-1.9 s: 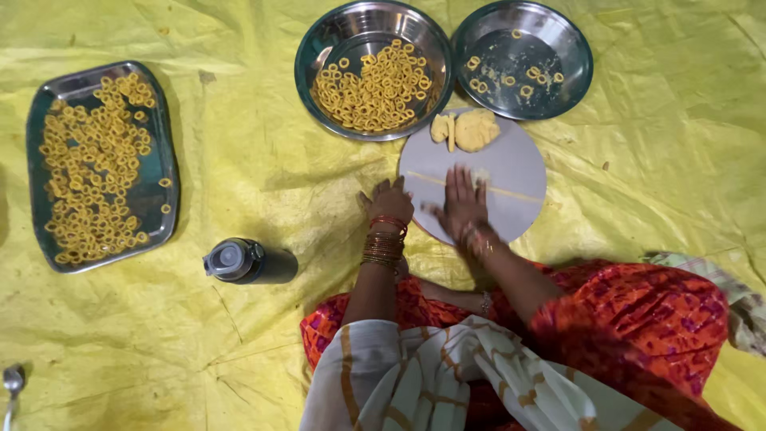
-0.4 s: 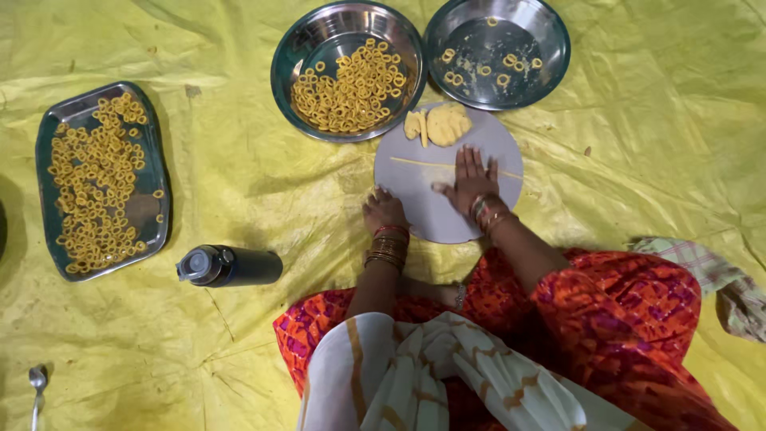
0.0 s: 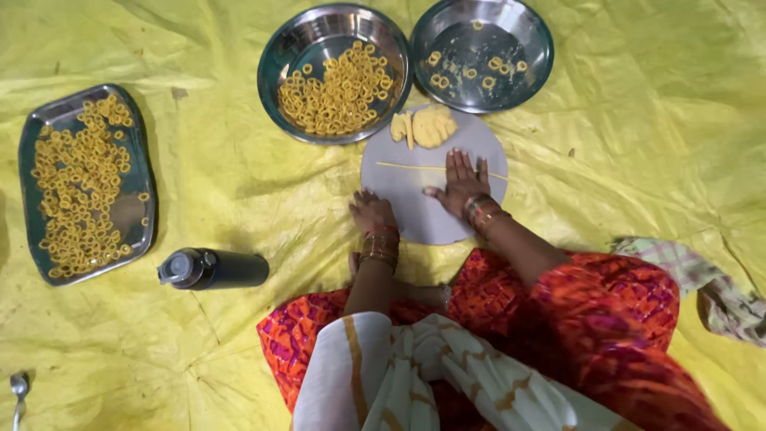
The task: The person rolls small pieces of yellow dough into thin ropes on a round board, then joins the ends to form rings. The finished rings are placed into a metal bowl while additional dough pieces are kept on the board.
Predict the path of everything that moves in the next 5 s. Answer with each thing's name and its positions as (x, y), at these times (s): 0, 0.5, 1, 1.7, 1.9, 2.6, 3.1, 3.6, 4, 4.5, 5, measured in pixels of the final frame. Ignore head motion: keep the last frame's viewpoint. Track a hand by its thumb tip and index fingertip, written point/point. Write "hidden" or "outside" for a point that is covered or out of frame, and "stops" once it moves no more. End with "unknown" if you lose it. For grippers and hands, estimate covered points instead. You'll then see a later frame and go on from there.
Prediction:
thin yellow dough rope: (440, 169) (442, 170) (441, 170) (439, 170) (440, 183) (437, 163) (446, 187) (439, 189) (442, 187) (445, 190) (459, 193)
left hand: (382, 211)/(372, 190) (381, 208)/(373, 191) (380, 212)/(373, 193) (388, 223)/(368, 192) (380, 212)/(366, 187) (374, 206)/(367, 196) (379, 209)/(370, 196) (376, 197)/(373, 185) (377, 189)/(381, 187) (384, 203)/(381, 193) (397, 195)/(397, 191)
right hand: (426, 189)/(450, 154) (434, 196)/(454, 156) (442, 191)/(461, 154) (441, 200)/(464, 162) (447, 217)/(466, 177) (442, 187)/(466, 149) (453, 233)/(470, 190) (514, 170)/(526, 154) (485, 179)/(484, 161) (415, 217)/(408, 192) (416, 210)/(413, 183)

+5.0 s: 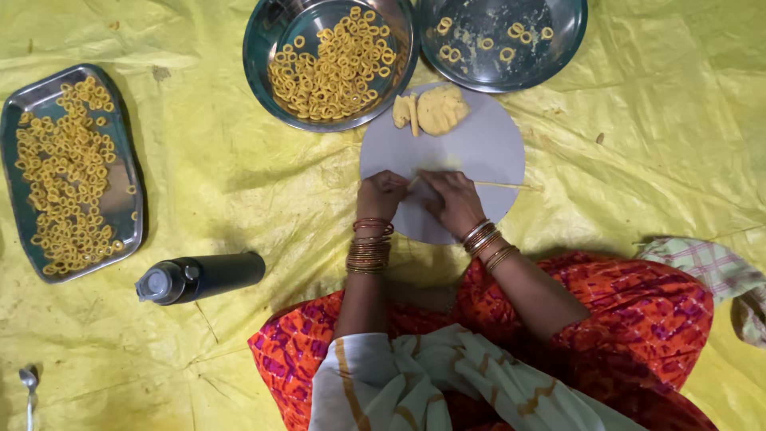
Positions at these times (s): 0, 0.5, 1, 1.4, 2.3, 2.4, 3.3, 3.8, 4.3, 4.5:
thin yellow dough rope: (475, 183) (484, 183) (488, 185) (488, 185) (494, 186) (496, 185) (468, 190) (475, 187) (488, 190) (488, 189)
left hand: (406, 186)/(406, 181) (410, 187)/(412, 167) (413, 186)/(417, 168) (416, 189)/(421, 170) (419, 188)/(411, 166) (419, 188)/(411, 164) (414, 196)/(413, 180) (418, 189)/(420, 188) (409, 182)/(413, 170) (406, 186)/(415, 171)
right hand: (426, 205)/(423, 175) (434, 191)/(433, 184) (434, 191)/(430, 184) (433, 191)/(431, 188) (442, 183)/(438, 171) (447, 178)/(440, 162) (481, 148)/(483, 126) (445, 194)/(444, 177) (435, 190)/(435, 180) (434, 190)/(431, 181)

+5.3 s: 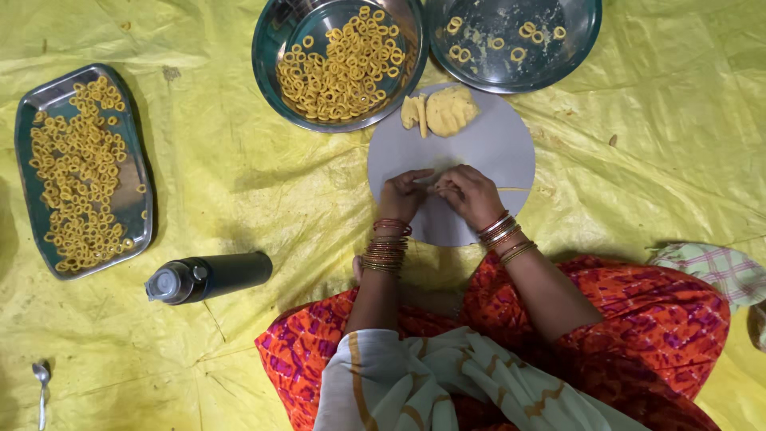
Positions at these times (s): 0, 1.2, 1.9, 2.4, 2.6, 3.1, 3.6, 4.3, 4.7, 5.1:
thin yellow dough rope: (497, 188) (497, 186) (506, 186) (506, 187) (503, 187) (475, 190) (468, 186) (446, 174) (445, 175) (439, 176)
small yellow dough ring: hidden hidden (421, 184) (433, 188) (441, 191) hidden hidden hidden hidden hidden
left hand: (422, 190)/(431, 172) (428, 192)/(424, 177) (422, 185)/(422, 173) (423, 189)/(424, 167) (428, 197)/(430, 167) (427, 191)/(434, 168) (433, 180)/(433, 176) stops
right hand: (441, 191)/(443, 182) (439, 191)/(441, 187) (458, 177)/(449, 166) (461, 182)/(447, 166) (447, 195)/(436, 186) (526, 135)/(524, 118) (490, 155)/(482, 143) (455, 182)/(454, 174) (452, 183)/(449, 175) (446, 187)/(446, 182)

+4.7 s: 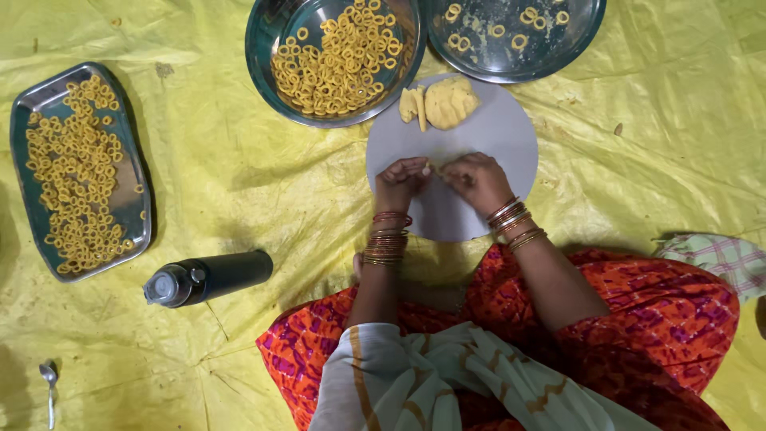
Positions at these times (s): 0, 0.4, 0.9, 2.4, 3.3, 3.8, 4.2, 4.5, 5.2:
thin yellow dough rope: (440, 171) (435, 172) (435, 175) hidden (460, 179) stops
small yellow dough ring: hidden hidden hidden (437, 172) (475, 79) (500, 17) stops
left hand: (425, 171)/(425, 160) (428, 176)/(428, 161) (428, 179)/(432, 167) (439, 174)/(435, 151) (426, 211)/(396, 159) (422, 213)/(400, 163) (414, 180)/(408, 160) (432, 213)/(431, 194) (491, 264)/(489, 263)
right hand: (448, 179)/(444, 171) (442, 183)/(442, 178) (444, 178)/(443, 175) (451, 173)/(440, 165) (516, 128)/(514, 99) (466, 170)/(462, 152) (512, 177)/(513, 151) (466, 238)/(468, 219) (482, 223)/(488, 209)

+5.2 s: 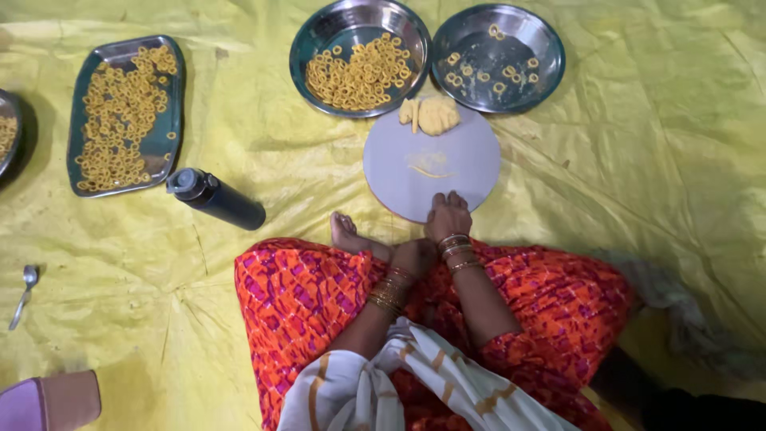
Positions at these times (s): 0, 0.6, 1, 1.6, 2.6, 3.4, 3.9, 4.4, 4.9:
thin yellow dough rope: (431, 175) (436, 172) (433, 173) (424, 183) (427, 182) (429, 178) (428, 179) (403, 202) (403, 205)
left hand: (434, 248)/(433, 250) (426, 260)/(424, 252) (404, 232)/(401, 223) (407, 231)/(402, 221) (415, 230)/(415, 223) (420, 232)/(419, 227) (420, 235)/(419, 230) (401, 213)/(406, 214) (411, 219)/(409, 217)
right hand: (432, 212)/(438, 203) (407, 195)/(438, 165) (407, 199)/(434, 169) (433, 188)/(442, 167) (439, 185)/(439, 183) (440, 180)/(442, 180) (439, 180)/(440, 176) (407, 196)/(403, 199) (411, 197)/(408, 193)

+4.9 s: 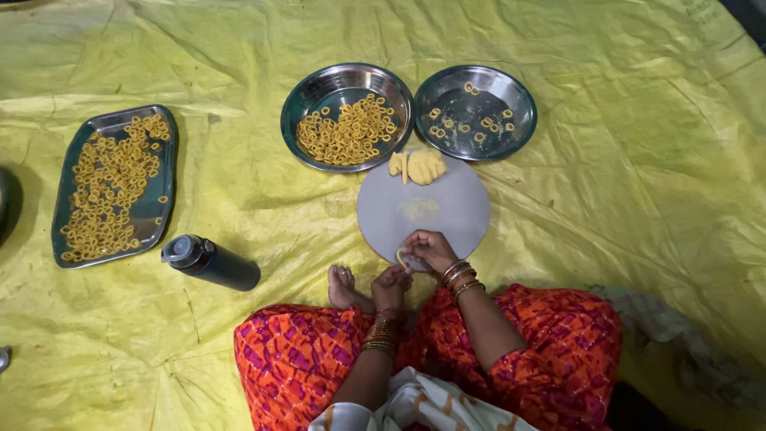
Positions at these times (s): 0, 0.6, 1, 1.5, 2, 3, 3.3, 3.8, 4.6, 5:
thin yellow dough rope: (400, 256) (390, 264) (390, 264) (386, 261) (389, 260) (442, 215) (441, 217) (432, 211) (445, 218) (442, 215)
left hand: (408, 270)/(406, 268) (399, 270)/(394, 263) (391, 268)/(387, 259) (385, 261)/(389, 261) (388, 263)/(386, 260) (402, 267)/(403, 264) (401, 266)/(404, 263) (403, 266)/(407, 263) (406, 268)/(409, 265) (409, 269)/(411, 265)
right hand: (408, 248)/(405, 245) (398, 262)/(392, 258) (394, 267)/(387, 259) (397, 263)/(390, 257) (399, 257)/(393, 254) (456, 211)/(455, 206) (454, 210)/(450, 214) (444, 212)/(443, 210) (432, 224)/(454, 220) (442, 225)/(446, 218)

